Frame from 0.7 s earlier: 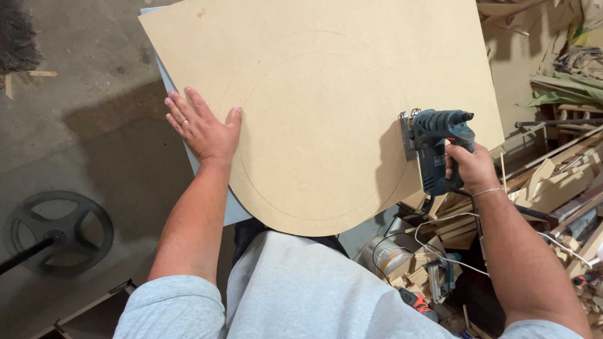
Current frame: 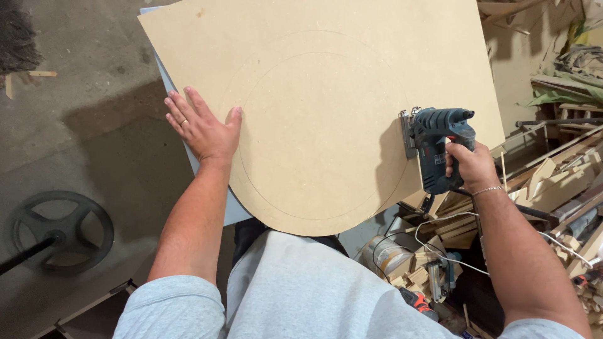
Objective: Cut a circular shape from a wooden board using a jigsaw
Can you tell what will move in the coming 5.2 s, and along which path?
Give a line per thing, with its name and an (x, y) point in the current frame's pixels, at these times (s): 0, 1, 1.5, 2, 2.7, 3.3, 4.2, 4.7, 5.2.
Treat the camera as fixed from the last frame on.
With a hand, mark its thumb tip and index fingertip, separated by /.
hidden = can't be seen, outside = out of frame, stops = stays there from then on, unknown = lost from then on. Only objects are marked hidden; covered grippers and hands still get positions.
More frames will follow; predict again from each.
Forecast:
left hand: (238, 109)/(186, 88) (238, 109)/(187, 89) (238, 109)/(187, 88) (238, 109)/(186, 89) (238, 109)/(187, 88) (238, 109)/(187, 88) (238, 109)/(186, 89) (237, 109)/(187, 89) (286, 231)/(279, 248)
right hand: (447, 145)/(450, 154) (447, 143)/(449, 151) (447, 142)/(449, 150) (448, 141)/(450, 150) (447, 139)/(449, 147) (448, 138)/(450, 148) (448, 137)/(450, 147) (448, 135)/(450, 145) (441, 132)/(443, 142)

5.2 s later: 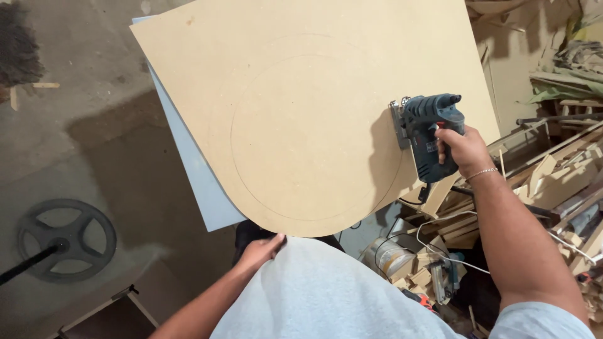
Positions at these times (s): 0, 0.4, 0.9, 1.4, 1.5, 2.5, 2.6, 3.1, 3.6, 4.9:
left hand: (285, 232)/(279, 250) (272, 225)/(274, 237) (284, 179)/(262, 157) (294, 167)/(268, 134) (294, 167)/(268, 133) unknown

